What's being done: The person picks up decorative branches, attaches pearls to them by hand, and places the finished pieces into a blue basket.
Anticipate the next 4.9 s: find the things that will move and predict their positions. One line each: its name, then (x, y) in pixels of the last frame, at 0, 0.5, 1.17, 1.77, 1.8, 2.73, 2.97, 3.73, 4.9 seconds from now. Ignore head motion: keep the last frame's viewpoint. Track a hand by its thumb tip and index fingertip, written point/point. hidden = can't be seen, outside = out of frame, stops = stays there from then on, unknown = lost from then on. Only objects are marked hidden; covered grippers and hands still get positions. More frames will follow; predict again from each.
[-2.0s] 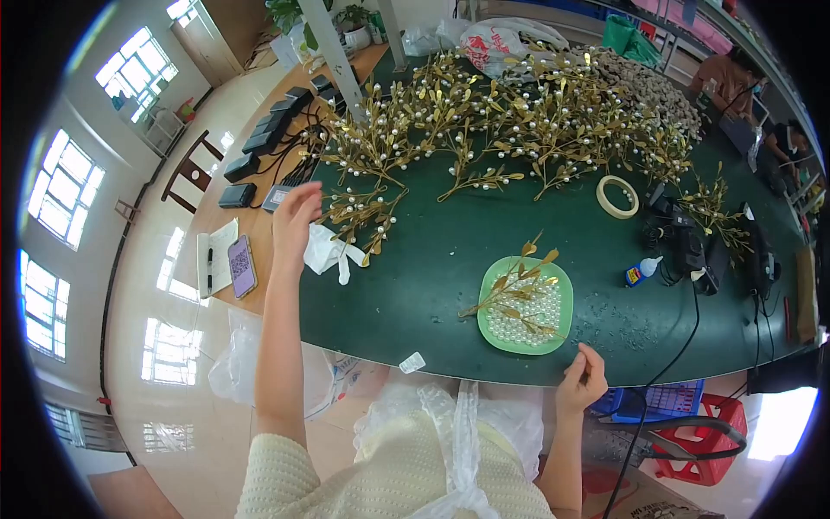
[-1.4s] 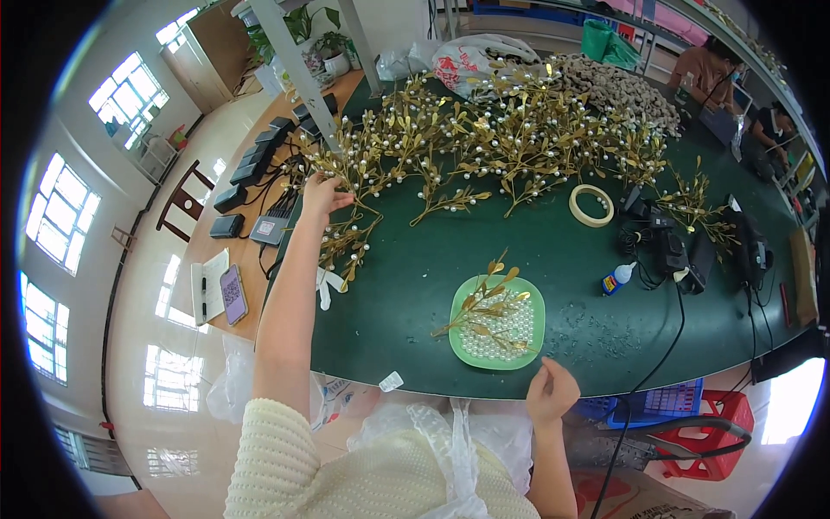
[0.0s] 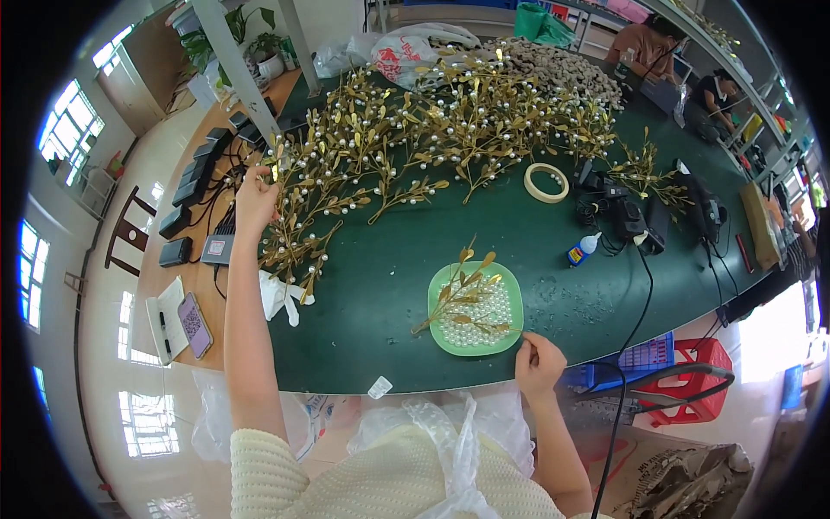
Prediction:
gold branch with pearls: (293, 173) (293, 168) (292, 149) (321, 224) (322, 227) (331, 263) (342, 273) (350, 284) (338, 300)
left hand: (276, 184)/(270, 176) (288, 190)/(279, 179) (245, 204)/(258, 184) (310, 249)/(321, 247) (311, 250)/(322, 249) (323, 273)/(344, 251) (329, 279)/(349, 254) (334, 281)/(342, 289) (326, 288)/(341, 301)

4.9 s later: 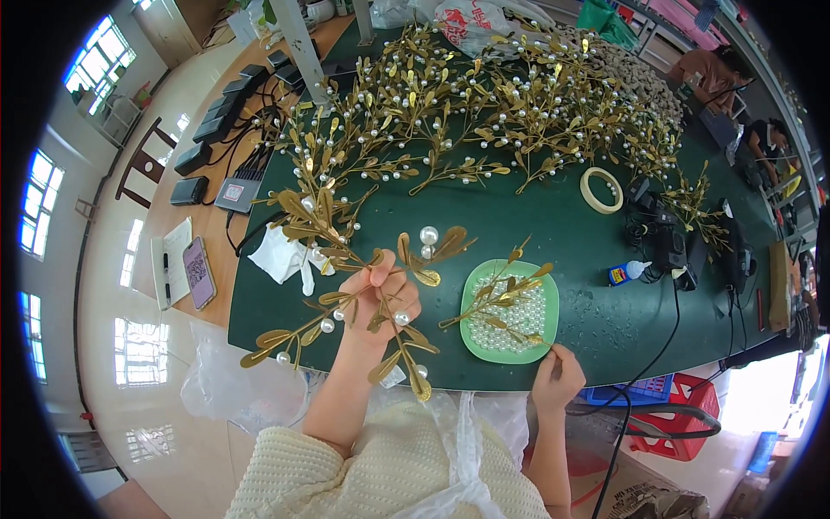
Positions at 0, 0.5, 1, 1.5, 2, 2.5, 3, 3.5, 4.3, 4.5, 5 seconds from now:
gold branch with pearls: (367, 283) (391, 267) (396, 256) (397, 256) (395, 251) (404, 254) (404, 255) (448, 412) (536, 453) (539, 453) (550, 442)
left hand: (356, 267)/(370, 284) (374, 256)/(385, 273) (381, 251)/(394, 267) (381, 252)/(391, 269) (380, 249)/(391, 266) (384, 260)/(397, 273) (380, 265)/(388, 273) (448, 389)/(451, 380) (511, 437)/(511, 442) (518, 444)/(519, 448) (530, 435)/(531, 438)
right hand: (555, 352)/(554, 347) (555, 351)/(554, 347) (554, 351)/(553, 348) (554, 351)/(554, 348) (554, 351)/(554, 348) (553, 351)/(553, 347) (552, 353)/(553, 348) (543, 408)/(546, 403) (572, 427)/(572, 423) (630, 417)/(643, 425) (649, 426)/(641, 433)

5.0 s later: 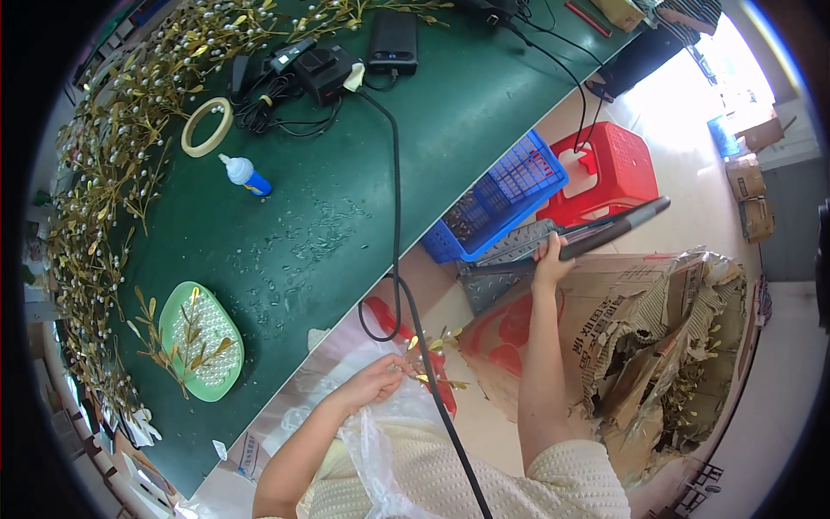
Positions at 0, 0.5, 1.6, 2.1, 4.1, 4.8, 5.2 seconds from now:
gold branch with pearls: (434, 359) (448, 338) (446, 335) (440, 337) (464, 271) hidden hidden
gray platform cart with black handle: (534, 252) (549, 266) (567, 273) (573, 280) stops
left hand: (402, 374)/(409, 374) (419, 353)/(425, 352) (419, 351)/(426, 349) (411, 352)/(417, 351) (401, 347)/(407, 325) (205, 474)/(197, 440) (132, 401)/(103, 397)
right hand: (554, 232)/(551, 247) (564, 278)/(557, 294) (610, 230)/(605, 239) (591, 234)/(610, 246) (452, 281)/(454, 276) (448, 280)/(445, 276) (389, 352)/(380, 352)

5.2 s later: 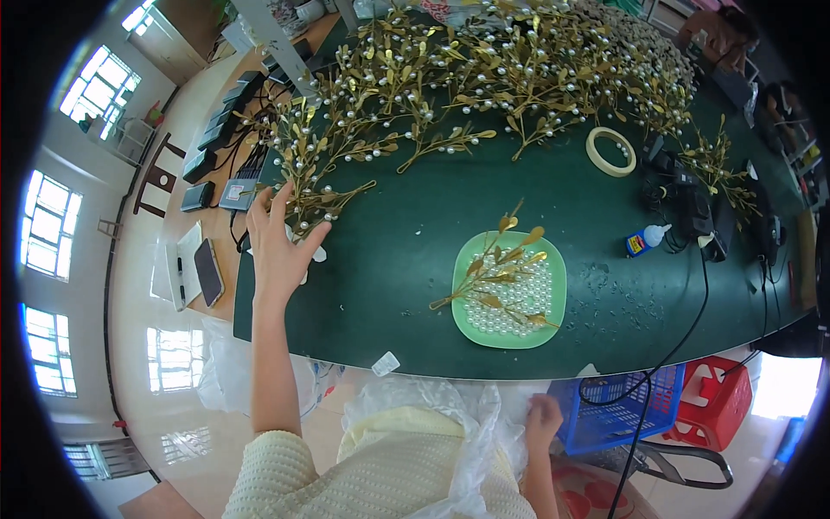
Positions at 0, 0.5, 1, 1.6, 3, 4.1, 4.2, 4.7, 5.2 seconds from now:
gold branch with pearls: (324, 204) (324, 215) (327, 228) (317, 247) (429, 298) (459, 296) (461, 297) (467, 318) (551, 443)
gold branch with pearls: (298, 156) (298, 156) (296, 176) (294, 172) (207, 205) (202, 223) (209, 219) (226, 212) (263, 206)
left hand: (322, 227)/(291, 187) (297, 219)/(288, 191) (307, 208)/(278, 193) (286, 198)/(279, 204) (222, 247)/(237, 248) (234, 266)/(251, 274) (240, 264)/(257, 272) (255, 260)/(272, 272) (299, 257)/(312, 268)
right hand: (538, 404)/(534, 399) (463, 393)/(457, 385) (374, 310)/(365, 276) (345, 255)/(344, 246) (441, 351)/(423, 340) (465, 362)/(454, 338) (466, 364)/(457, 337) (474, 376)/(470, 350) (569, 462)/(562, 453)

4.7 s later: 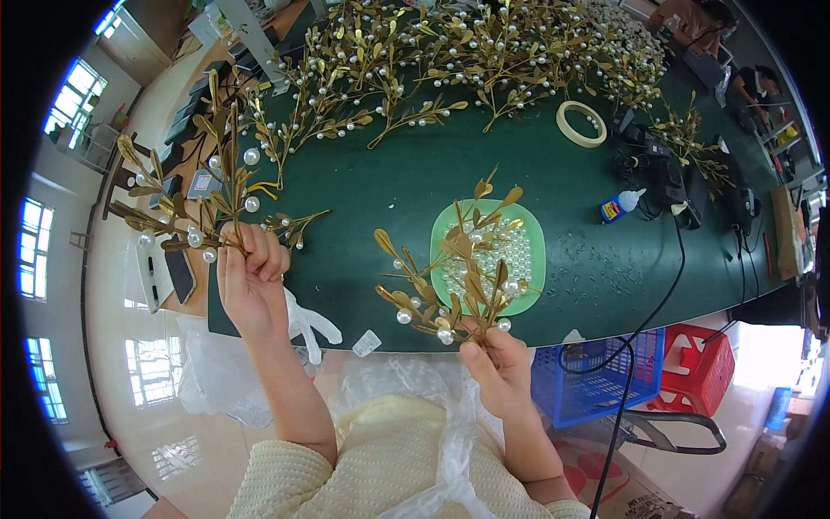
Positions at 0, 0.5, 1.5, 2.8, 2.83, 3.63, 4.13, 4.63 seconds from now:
gold branch with pearls: (450, 288) (542, 416) (588, 362) hidden hidden hidden hidden hidden
gold branch with pearls: (198, 191) (237, 180) (354, 158) (681, 352) (681, 355) (705, 352) (713, 344) (711, 355)
left hand: (230, 239)/(247, 251) (276, 232)/(289, 245) (382, 225)/(379, 242) (615, 351)/(619, 345) (616, 357)/(621, 350) (602, 392)/(629, 356) (591, 391)/(616, 353) (584, 394)/(617, 358)
right hand: (463, 347)/(455, 321) (562, 433)/(554, 425) (583, 369)/(579, 371) (632, 378)/(656, 315) (630, 378)/(656, 311) (664, 362)/(692, 337) (683, 359)/(709, 362) (681, 367)/(705, 373)

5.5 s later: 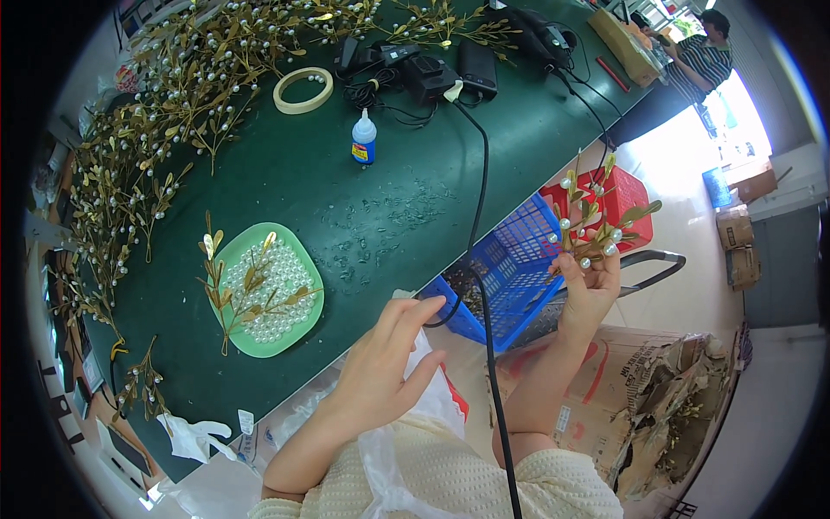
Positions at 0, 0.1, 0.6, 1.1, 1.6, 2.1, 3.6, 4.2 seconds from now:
gold branch with pearls: (594, 221) (591, 223) (584, 226) (544, 243) hidden hidden hidden hidden
gold branch with pearls: (140, 381) (140, 381) (140, 381) (140, 381) (140, 381) (140, 381) (474, 350) (502, 298)
right hand: (561, 254)/(589, 234) (556, 256)/(589, 237) (550, 262)/(588, 244) (530, 254)/(536, 254) (473, 258)/(467, 257) (435, 301)/(434, 301) (494, 368)/(482, 344) (506, 314)/(509, 313)

